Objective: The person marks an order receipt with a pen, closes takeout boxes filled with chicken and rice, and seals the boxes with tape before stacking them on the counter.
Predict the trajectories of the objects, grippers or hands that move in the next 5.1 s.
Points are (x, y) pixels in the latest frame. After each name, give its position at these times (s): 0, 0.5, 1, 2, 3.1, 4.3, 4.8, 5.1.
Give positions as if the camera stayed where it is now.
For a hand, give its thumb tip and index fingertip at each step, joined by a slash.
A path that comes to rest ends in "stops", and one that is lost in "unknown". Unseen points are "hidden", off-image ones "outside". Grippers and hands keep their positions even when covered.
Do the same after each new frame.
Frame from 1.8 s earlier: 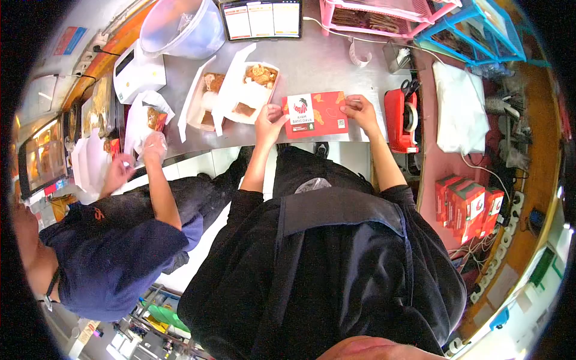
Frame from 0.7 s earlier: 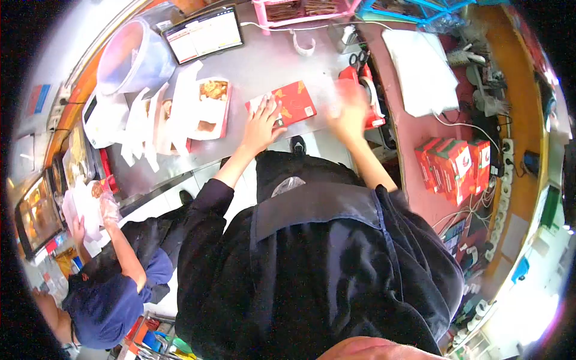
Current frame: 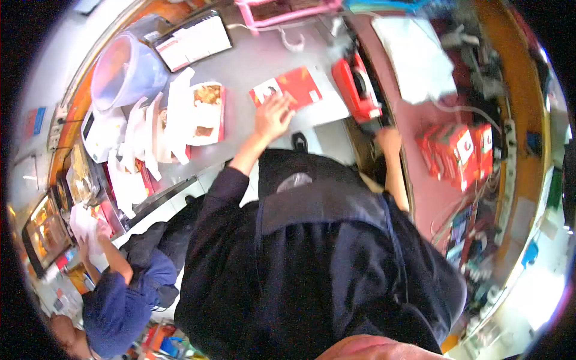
red takeout box: (286, 92) (284, 93) (285, 92) (475, 146) (478, 157) stops
red takeout box: (202, 113) (202, 113) (202, 113) (266, 96) (270, 103) (272, 105) (275, 102) (276, 97)
left hand: (292, 111)/(289, 97) (286, 112)/(293, 98) (279, 116)/(278, 103) (245, 118)/(233, 103) (243, 115)/(239, 103) (268, 129)/(260, 97) (285, 122)/(280, 106) (282, 113)/(278, 100)
right hand: (380, 131)/(380, 135) (299, 112)/(328, 86) (310, 113)/(329, 80) (466, 168)/(485, 134) (294, 92)/(287, 78) (287, 127)/(270, 102) (372, 98)/(371, 101) (383, 122)/(380, 126)

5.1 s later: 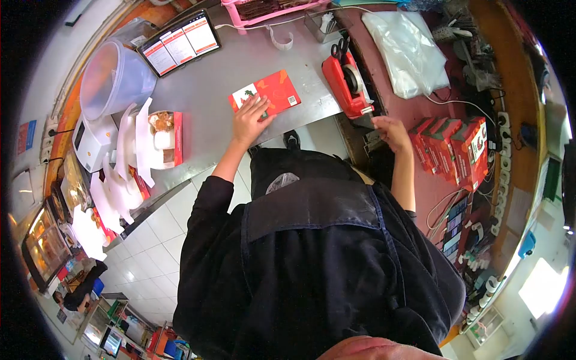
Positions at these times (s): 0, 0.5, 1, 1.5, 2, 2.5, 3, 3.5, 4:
red takeout box: (265, 97) (262, 97) (263, 96) (286, 84) (493, 136) (490, 140) stops
red takeout box: (160, 139) (160, 139) (160, 139) (160, 139) (160, 139) (165, 135) (256, 100) (262, 104) (264, 111)
left hand: (273, 114)/(268, 101) (268, 116)/(261, 94) (270, 119)/(273, 101) (243, 181)/(236, 170) (226, 186)/(223, 195) (181, 161)/(170, 160) (216, 118)/(182, 115) (241, 117)/(233, 104) (245, 131)/(235, 118)
right hand: (375, 119)/(372, 123) (281, 112)/(303, 77) (286, 111)/(291, 91) (303, 110)/(276, 68) (490, 139)/(503, 120) (490, 114)/(505, 98) (274, 78)/(266, 65) (288, 92)/(281, 78) (285, 105)/(278, 86)

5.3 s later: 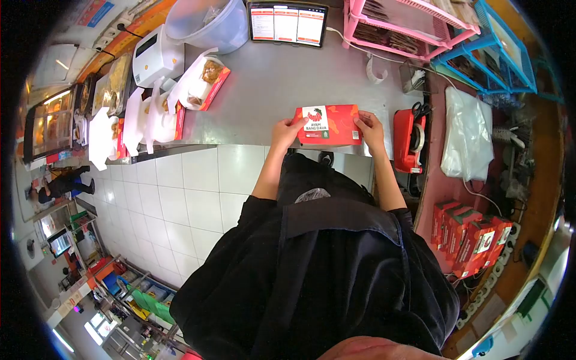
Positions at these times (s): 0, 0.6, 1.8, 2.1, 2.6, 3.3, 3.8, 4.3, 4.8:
red takeout box: (328, 125) (330, 126) (337, 117) (337, 116) (334, 114) (328, 113) (390, 159) (487, 250) (486, 254)
red takeout box: (203, 82) (203, 82) (203, 82) (203, 82) (203, 82) (203, 82) (216, 88) (319, 108) (335, 116)
left hand: (306, 119)/(299, 124) (312, 148)/(313, 101) (338, 137)/(340, 121) (340, 136)/(339, 123) (334, 136)/(340, 121) (264, 102)/(241, 99) (223, 112)/(218, 109) (298, 128)/(294, 115) (302, 103)/(285, 87)
right hand: (355, 119)/(357, 113) (357, 140)/(340, 110) (414, 154)/(411, 156) (413, 186)/(409, 184) (343, 135)/(362, 123) (355, 130)/(358, 113) (389, 193)/(402, 129) (477, 256)/(504, 241) (379, 114)/(382, 117)

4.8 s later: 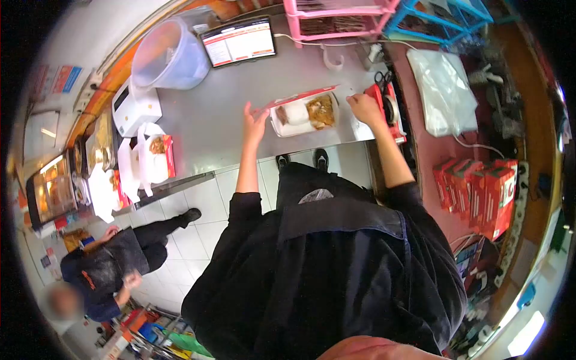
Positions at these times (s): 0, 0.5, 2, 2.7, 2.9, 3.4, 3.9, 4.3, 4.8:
left hand: (271, 110)/(253, 101) (273, 115)/(269, 111) (269, 134)/(267, 119) (284, 144)/(286, 99) (284, 140)/(286, 98) (297, 139)/(290, 102) (307, 135)/(303, 116) (308, 132)/(304, 117) (303, 133)/(309, 119)
right hand: (347, 98)/(351, 100) (324, 100)/(328, 101) (323, 119)/(320, 100) (326, 127)/(301, 100) (322, 125)/(297, 100) (304, 140)/(298, 108) (395, 124)/(392, 129) (410, 156)/(412, 161) (307, 130)/(332, 109)

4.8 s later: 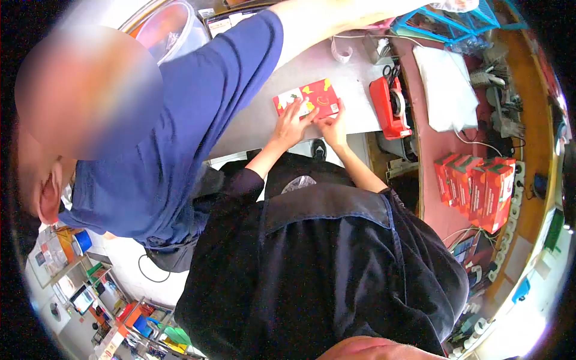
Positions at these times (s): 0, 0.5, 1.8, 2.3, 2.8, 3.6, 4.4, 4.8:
red takeout box: (307, 101) (309, 102) (507, 181) hidden hidden hidden hidden hidden
red takeout box: hidden hidden (156, 146) (156, 146) (163, 140) (294, 80) (298, 83) (298, 83)
red takeout box: hidden hidden hidden (128, 155) (123, 156) (211, 113) (236, 100) (236, 100)
red takeout box: hidden hidden hidden (102, 175) (102, 175) (102, 175) (105, 184) (159, 146)
left hand: (310, 121)/(317, 107) (311, 125)/(315, 109) (302, 100)/(300, 88) (200, 159)/(193, 159) (140, 178)/(144, 173) (209, 132)/(205, 128) (123, 205)/(116, 202) (161, 177)/(156, 166)
right hand: (314, 118)/(340, 99) (336, 119)/(345, 104) (511, 188)/(526, 174) (487, 116)/(494, 90) (167, 122)/(171, 117) (313, 85)/(319, 74) (107, 171)/(111, 165) (177, 134)/(180, 128)

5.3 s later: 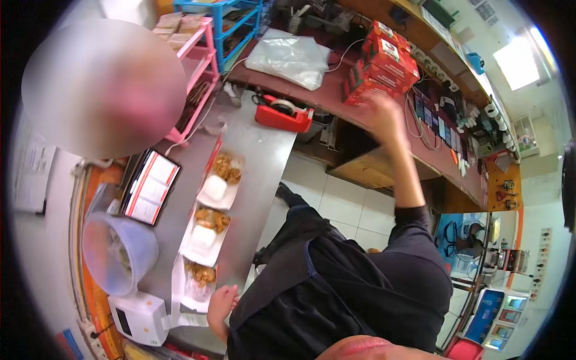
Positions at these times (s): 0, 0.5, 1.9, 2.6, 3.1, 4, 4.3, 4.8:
left hand: (236, 286)/(236, 296) (287, 157)/(287, 168) (276, 156)/(280, 166) (275, 169)/(277, 179) (279, 184)/(282, 191) (236, 235)/(212, 246) (209, 283)/(192, 305) (238, 164)/(185, 171)
right hand: (366, 106)/(365, 96) (377, 18)/(376, 15) (357, 52)/(354, 57) (349, 66)/(332, 71) (349, 78)/(336, 86) (279, 189)/(260, 184) (211, 118)/(209, 120) (227, 129)/(215, 124)

